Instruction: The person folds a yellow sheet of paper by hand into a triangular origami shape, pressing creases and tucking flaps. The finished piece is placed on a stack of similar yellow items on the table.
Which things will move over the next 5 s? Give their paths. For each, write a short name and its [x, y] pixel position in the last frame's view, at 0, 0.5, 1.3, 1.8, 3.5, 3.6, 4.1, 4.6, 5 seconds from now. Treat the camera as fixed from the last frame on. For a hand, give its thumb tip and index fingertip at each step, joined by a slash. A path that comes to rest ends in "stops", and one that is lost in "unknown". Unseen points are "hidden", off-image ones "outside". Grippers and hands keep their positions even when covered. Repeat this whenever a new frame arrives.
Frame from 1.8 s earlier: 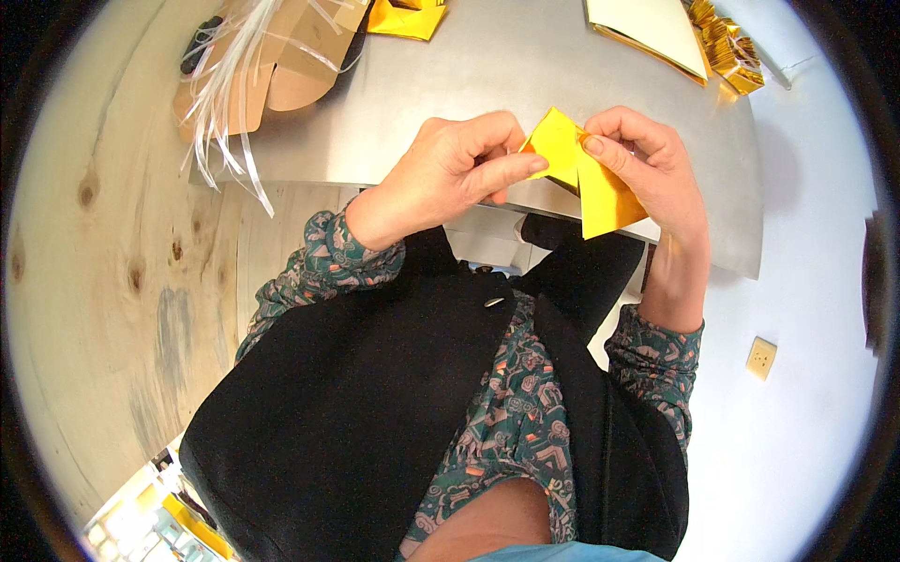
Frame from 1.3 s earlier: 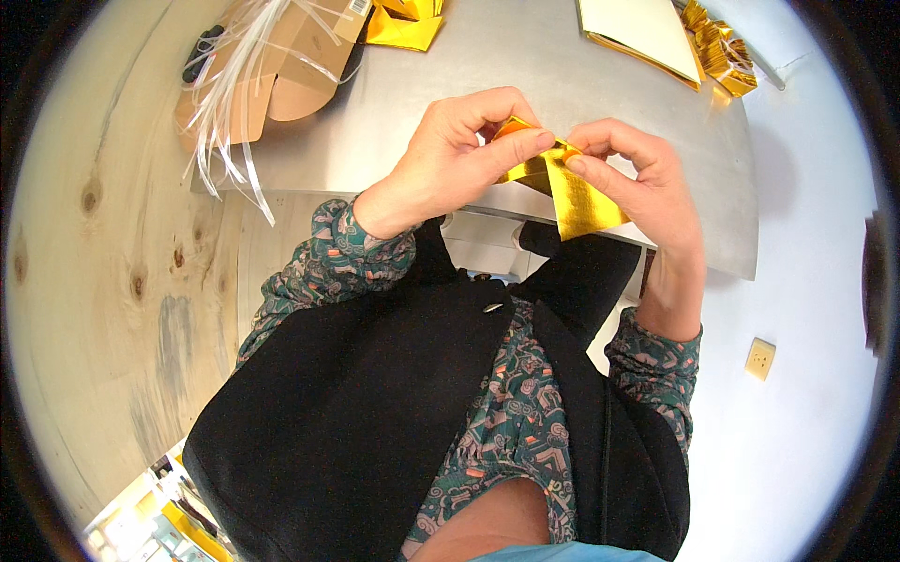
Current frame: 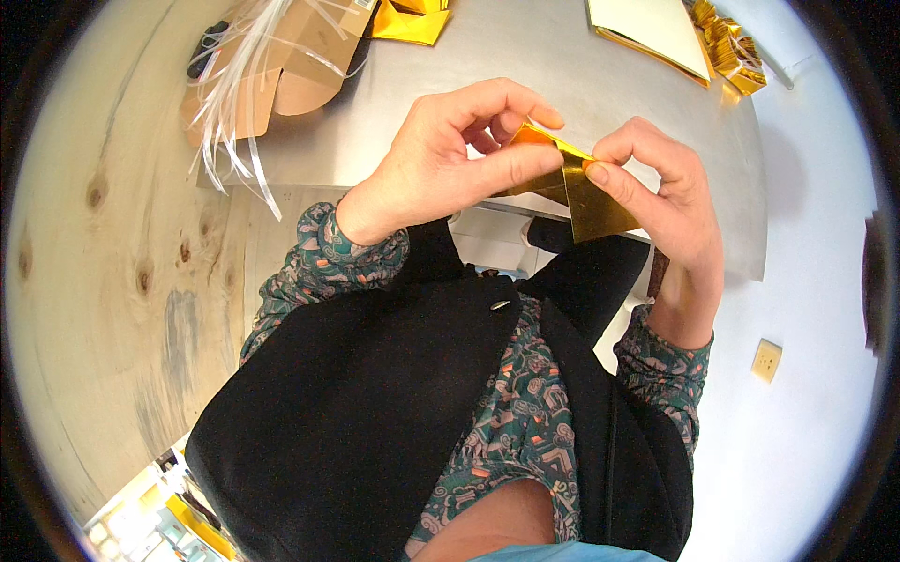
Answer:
folded gold foil paper: [574, 176] [561, 175] [565, 184] [562, 184] [579, 8] [588, 18] [585, 47] [584, 60] [586, 55]
left hand: [548, 148]/[547, 145] [550, 147]/[543, 150] [554, 157]/[548, 161] [544, 143]/[541, 153] [568, 55]/[554, 51] [568, 42]/[551, 38] [573, 49]/[557, 42] [579, 67]/[575, 81] [579, 71]/[575, 84]
right hand: [593, 173]/[598, 170] [585, 169]/[587, 163] [577, 169]/[575, 156] [581, 169]/[581, 166] [590, 110]/[580, 46] [604, 105]/[609, 48] [600, 56]/[591, 61] [591, 65]/[588, 68] [595, 66]/[591, 72]

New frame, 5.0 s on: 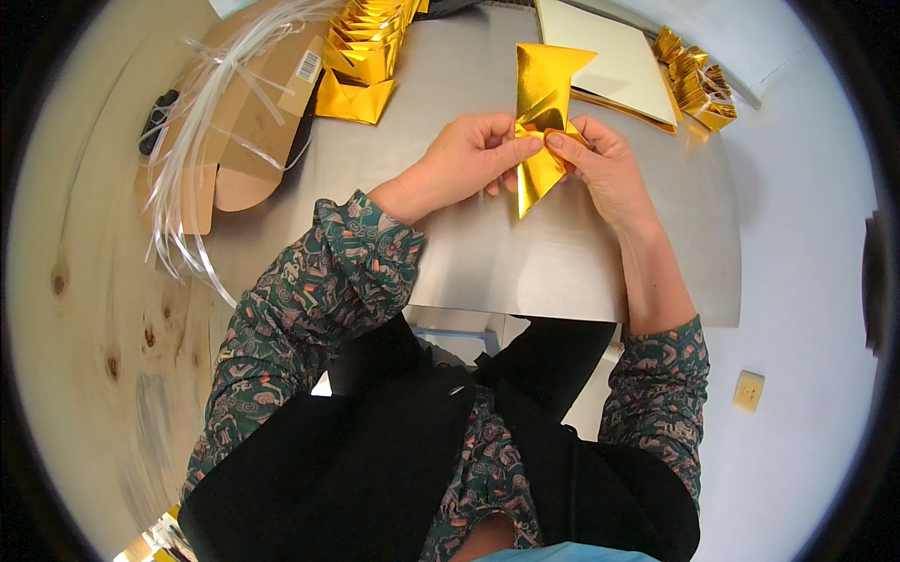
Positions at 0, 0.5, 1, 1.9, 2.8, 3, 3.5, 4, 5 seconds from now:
folded gold foil paper: [543, 121] [541, 119] [532, 109] [564, 89] [544, 101] [545, 102] [530, 110] [532, 116] [533, 119]
left hand: [535, 141]/[531, 155] [533, 141]/[533, 152] [523, 124]/[531, 130] [530, 134]/[536, 119] [530, 131]/[534, 135] [532, 133]/[530, 129] [535, 139]/[537, 127] [530, 129]/[546, 130] [530, 129]/[546, 137]
right hand: [553, 133]/[548, 140] [560, 136]/[558, 141] [576, 139]/[562, 108] [586, 135]/[578, 118] [572, 133]/[564, 127] [567, 139]/[564, 134] [570, 133]/[566, 111] [574, 126]/[564, 117] [575, 125]/[565, 121]

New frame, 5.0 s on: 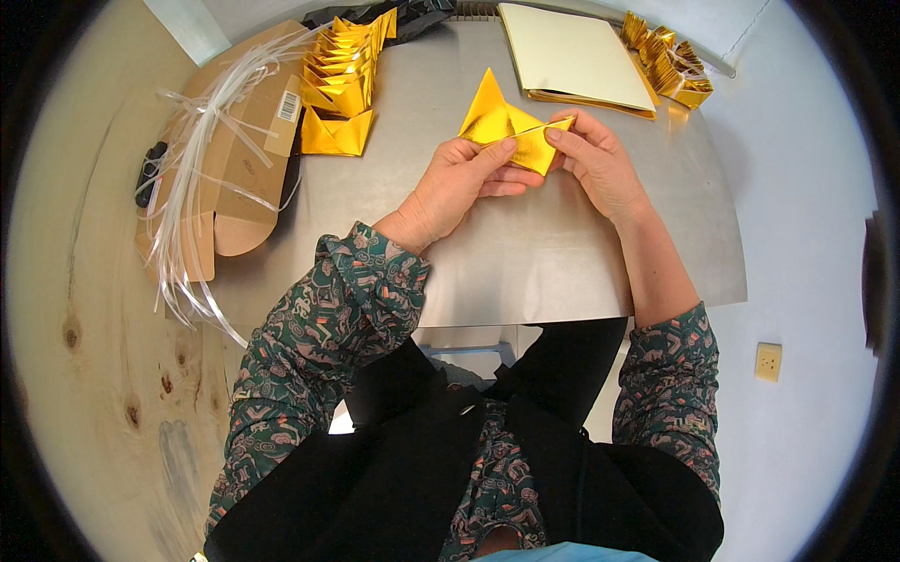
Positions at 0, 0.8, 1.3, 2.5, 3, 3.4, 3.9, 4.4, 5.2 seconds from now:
left hand: [510, 140]/[527, 145] [509, 138]/[526, 142] [495, 115]/[526, 138] [498, 128]/[508, 128] stops
right hand: [553, 128]/[543, 125] [550, 130]/[543, 129] [545, 137]/[540, 129] [539, 147]/[533, 149] [539, 150]/[535, 151] [541, 150]/[537, 153] [544, 147]/[540, 151] [548, 151]/[548, 156] [547, 156]/[554, 166]

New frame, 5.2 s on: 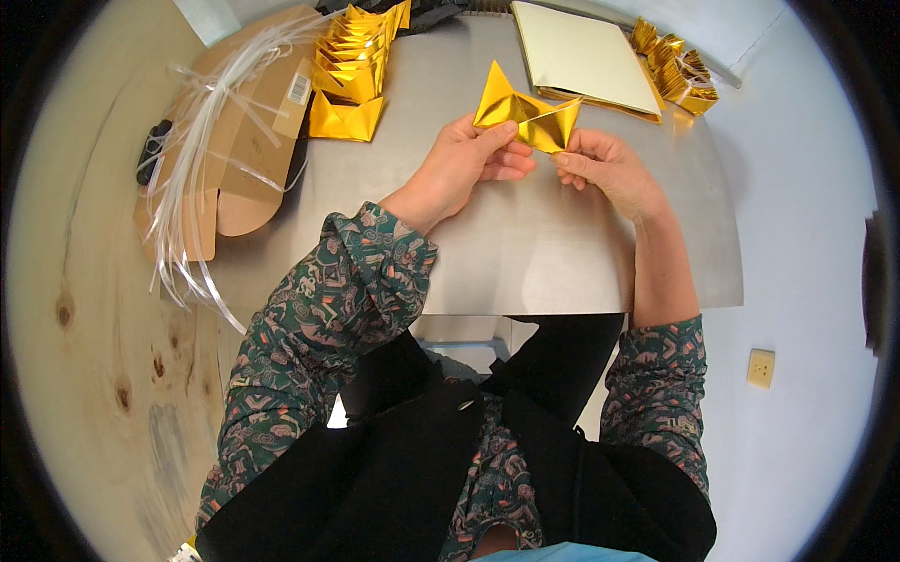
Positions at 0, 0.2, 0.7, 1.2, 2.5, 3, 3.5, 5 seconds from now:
folded gold foil paper: [525, 114] [529, 119] [531, 125] [533, 130] [538, 122] [533, 135] [517, 111] [454, 115]
folded gold foil paper ingot: [345, 118] [345, 118] [345, 118] [345, 118] [345, 118] [345, 118] [345, 118] [407, 140]
left hand: [512, 120]/[520, 127] [513, 126]/[521, 132] [514, 128]/[523, 138] [519, 132]/[527, 141] [512, 107]/[519, 141] [516, 109]/[524, 142] [483, 89]/[510, 111] [399, 114]/[404, 134]
right hand: [555, 152]/[562, 162] [567, 135]/[562, 142] [569, 132]/[565, 140] [577, 129]/[575, 138] [559, 140]/[571, 137] [544, 150]/[548, 143] [555, 133]/[555, 97] [492, 108]/[487, 109]

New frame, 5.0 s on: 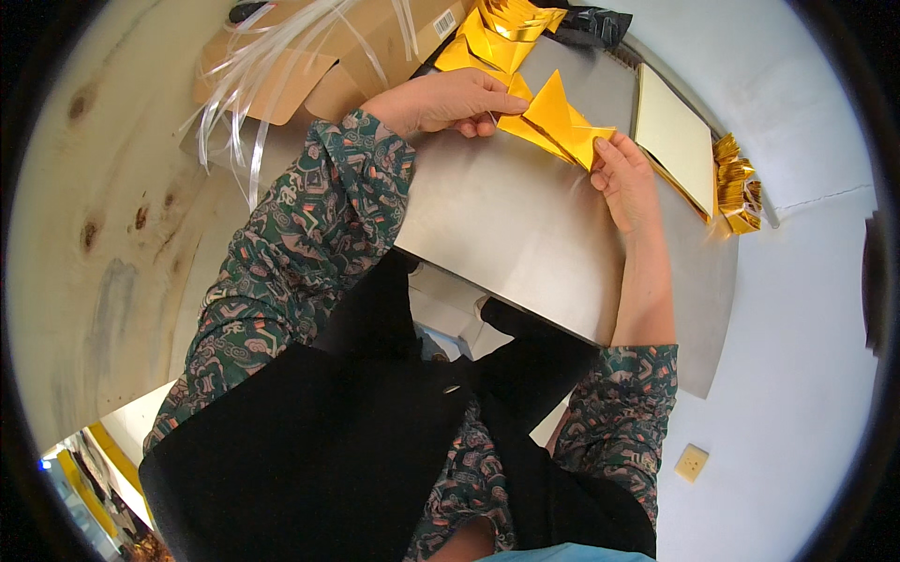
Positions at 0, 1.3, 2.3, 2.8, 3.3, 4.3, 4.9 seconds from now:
folded gold foil paper: [565, 126] [554, 135] [552, 118] [564, 113] [568, 114] [566, 145] [585, 128]
folded gold foil paper ingot: [523, 124] [537, 147] [530, 107] [505, 66] stops
left hand: [526, 99]/[516, 117] [535, 99]/[539, 124] [524, 80]/[529, 95] [477, 49]/[454, 15] [558, 103]/[555, 119] [567, 126]/[559, 146] [577, 152]/[582, 144]
right hand: [600, 140]/[594, 138] [583, 148]/[582, 140] [583, 147]/[584, 132] [593, 140]/[590, 128] [588, 143]/[581, 138] [564, 156]/[566, 163] [584, 147]/[576, 150]

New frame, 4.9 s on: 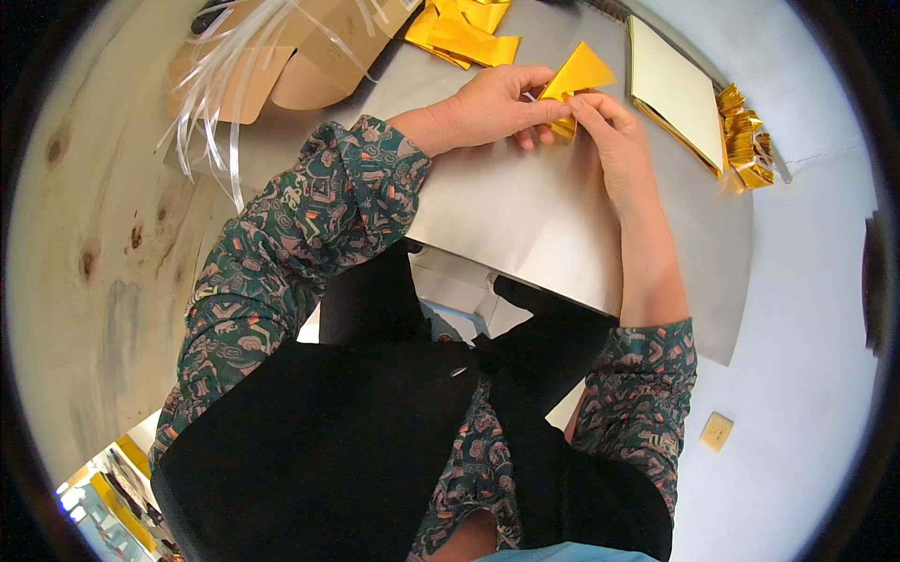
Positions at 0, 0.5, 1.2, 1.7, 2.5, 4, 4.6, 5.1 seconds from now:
folded gold foil paper: [574, 84] [578, 92] [586, 92] [589, 95] [586, 124] [576, 133] [578, 144] [586, 144]
left hand: [567, 110]/[573, 102] [552, 98]/[553, 73] [556, 90]/[543, 73] [554, 86]/[545, 79] [560, 111]/[555, 109] [566, 116]/[544, 127] [571, 117]/[559, 138] [575, 131]/[565, 152]
right hand: [575, 105]/[567, 109] [613, 102]/[614, 84] [619, 107]/[623, 91] [619, 109]/[626, 93] [590, 118]/[595, 105] [584, 118]/[584, 108] [589, 114]/[578, 114] [595, 112]/[586, 113]

